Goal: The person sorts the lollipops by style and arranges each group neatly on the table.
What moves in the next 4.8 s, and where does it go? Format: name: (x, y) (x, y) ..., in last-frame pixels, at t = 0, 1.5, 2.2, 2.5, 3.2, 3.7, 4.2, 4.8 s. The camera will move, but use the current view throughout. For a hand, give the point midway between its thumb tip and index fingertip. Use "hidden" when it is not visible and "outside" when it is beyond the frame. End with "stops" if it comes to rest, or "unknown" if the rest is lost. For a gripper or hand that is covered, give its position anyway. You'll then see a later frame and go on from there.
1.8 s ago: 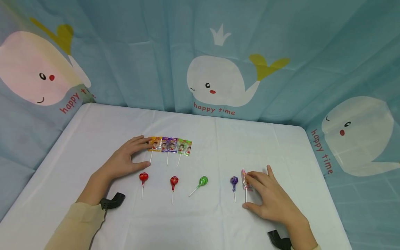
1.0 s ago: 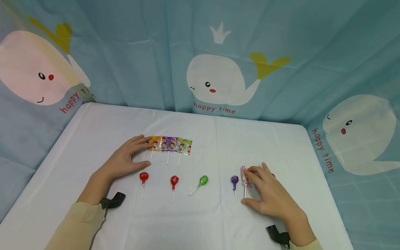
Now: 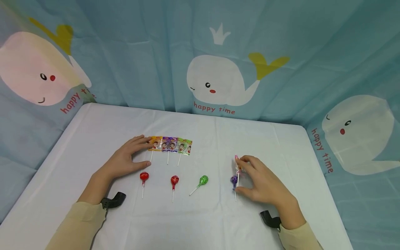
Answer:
flat lollipop in pink wrapper: (238, 167) (217, 150) (203, 146) (199, 145) (192, 147) stops
right hand: (233, 177) (210, 159) (196, 154) (193, 154) (187, 153) stops

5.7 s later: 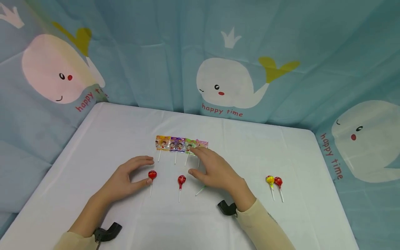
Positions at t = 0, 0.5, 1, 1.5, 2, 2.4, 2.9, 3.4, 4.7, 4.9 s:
round red lollipop: (181, 181) (181, 181) (181, 181) (181, 181) (181, 181) (181, 184) (181, 186) (180, 181) (167, 172) (165, 172)
left hand: (148, 174) (149, 188) (149, 186) (148, 179) stops
right hand: (185, 162) (181, 177) (177, 181) (176, 182) (172, 188) (172, 193) (171, 193) (172, 191) (159, 179) (157, 179)

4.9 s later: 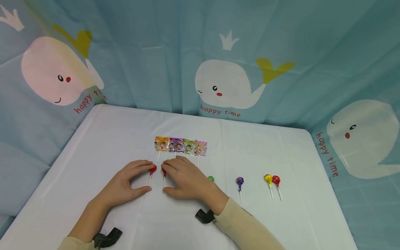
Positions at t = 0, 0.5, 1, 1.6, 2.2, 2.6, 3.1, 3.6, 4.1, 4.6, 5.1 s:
right hand: (157, 179) (153, 178) (152, 178) (152, 178) (151, 178) (154, 178) (163, 179) (176, 180) (187, 180) (195, 183) (199, 188)

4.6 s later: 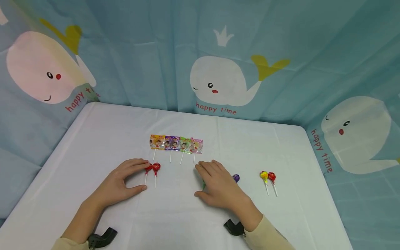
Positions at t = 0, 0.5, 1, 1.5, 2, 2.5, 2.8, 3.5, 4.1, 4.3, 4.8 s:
round green lollipop: (204, 182) (205, 183) (205, 184) (206, 184) (206, 184) (206, 182) (204, 181) (199, 176) (192, 170) (189, 169) (180, 168)
right hand: (191, 181) (195, 187) (198, 189) (198, 190) (199, 191) (198, 189) (197, 188) (192, 182) (184, 176) (181, 175) (173, 174)

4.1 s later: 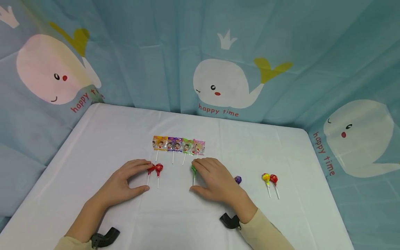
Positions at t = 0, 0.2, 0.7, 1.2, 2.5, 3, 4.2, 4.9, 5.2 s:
round green lollipop: (194, 171) (192, 169) (183, 168) (175, 170) (166, 170) stops
right hand: (187, 176) (184, 175) (175, 174) (167, 176) (158, 178) (158, 178) (159, 180) (168, 181) (173, 181)

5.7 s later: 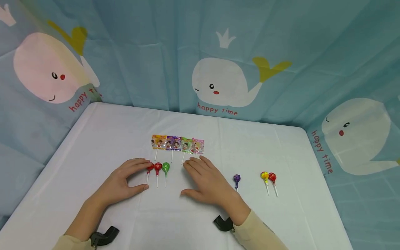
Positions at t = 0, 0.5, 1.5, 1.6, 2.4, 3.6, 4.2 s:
right hand: (177, 180) (185, 181) (201, 182) (202, 183) (213, 183) (228, 186) (232, 190)

